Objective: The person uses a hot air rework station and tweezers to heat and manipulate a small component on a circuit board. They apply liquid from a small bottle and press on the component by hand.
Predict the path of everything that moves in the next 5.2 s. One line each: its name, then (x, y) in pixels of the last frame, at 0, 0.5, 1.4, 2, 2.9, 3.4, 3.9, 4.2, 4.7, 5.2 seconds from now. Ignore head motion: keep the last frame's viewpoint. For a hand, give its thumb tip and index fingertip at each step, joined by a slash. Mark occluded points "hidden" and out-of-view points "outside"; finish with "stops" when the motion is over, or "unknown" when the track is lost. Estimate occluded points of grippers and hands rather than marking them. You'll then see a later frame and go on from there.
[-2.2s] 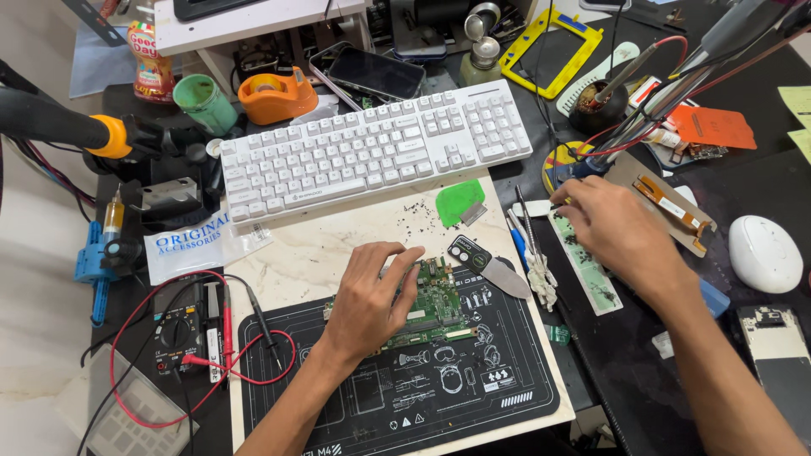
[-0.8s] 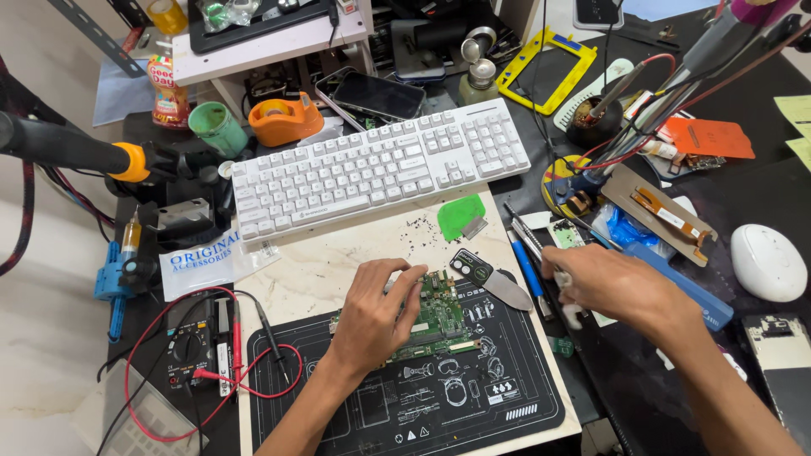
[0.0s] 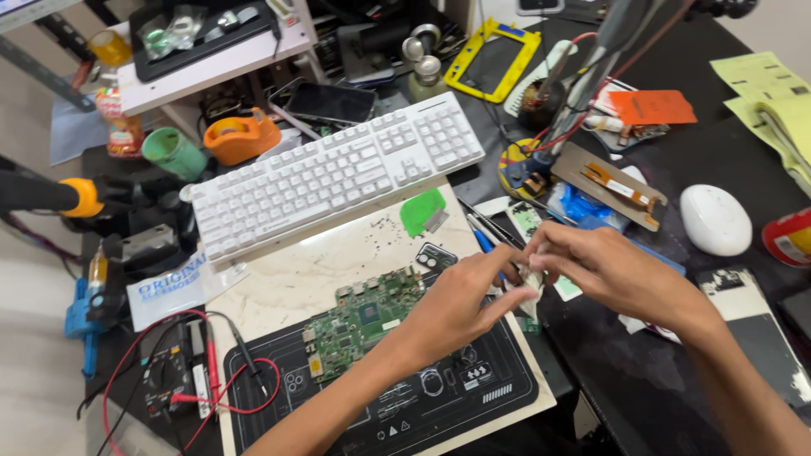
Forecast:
crumpled white tissue wad: (531, 286) (556, 226) (525, 247) (437, 71) (417, 61) (417, 64) (418, 68) (419, 65) (421, 178) (401, 292)
left hand: (531, 295)/(524, 263) (563, 233)/(554, 210) (509, 237)/(508, 235) (361, 279)/(361, 275) (382, 311)/(380, 302) (383, 310)/(380, 299) (382, 309)/(377, 298) (379, 309)/(374, 298) (358, 314)/(351, 294) (360, 318)/(355, 296)
right hand: (538, 262)/(532, 254) (562, 215)/(554, 216) (536, 253)/(537, 254) (436, 68)/(441, 66) (427, 62)/(424, 62) (423, 63)/(422, 63) (426, 67)/(423, 68) (427, 66)/(424, 66) (436, 185)/(429, 182) (419, 310)/(402, 294)

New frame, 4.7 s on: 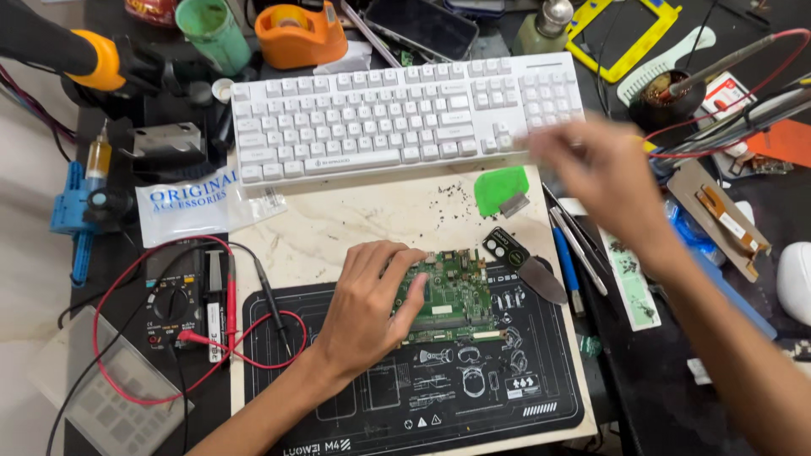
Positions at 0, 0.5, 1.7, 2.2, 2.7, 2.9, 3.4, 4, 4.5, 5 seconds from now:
crumpled white tissue wad: (522, 142) (467, 267) (466, 269) (464, 270) (462, 268) (463, 269) (463, 272) (471, 272) (462, 272) (464, 272)
right hand: (539, 155)/(529, 149) (482, 291)/(469, 270) (492, 305)/(465, 274) (494, 309)/(465, 273) (501, 313)/(463, 271) (499, 311)/(464, 272) (490, 308)/(465, 283) (493, 298)/(472, 275) (477, 305)/(462, 278) (481, 299)/(465, 276)

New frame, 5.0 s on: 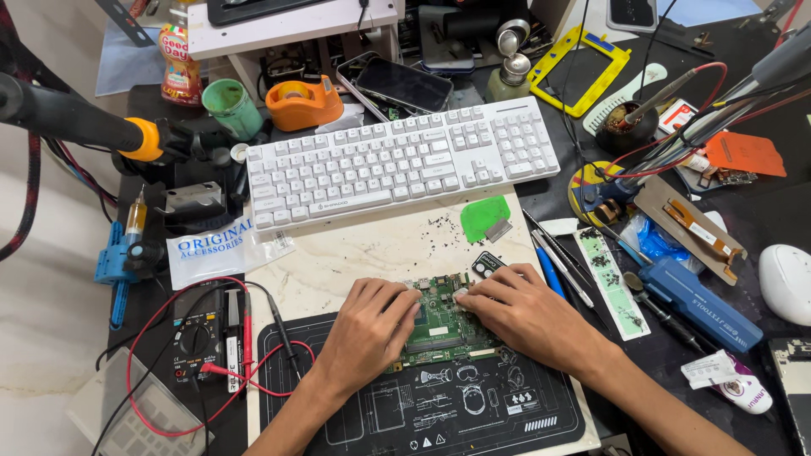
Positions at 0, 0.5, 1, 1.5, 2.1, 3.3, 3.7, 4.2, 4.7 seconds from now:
crumpled white tissue wad: (460, 295) (459, 299) (457, 296) (466, 279) (461, 297) stops
right hand: (478, 319)/(461, 298) (471, 317)/(467, 304) (479, 316)/(463, 299) (480, 291)/(480, 283) (466, 318)/(462, 302) (473, 313)/(463, 301) stops

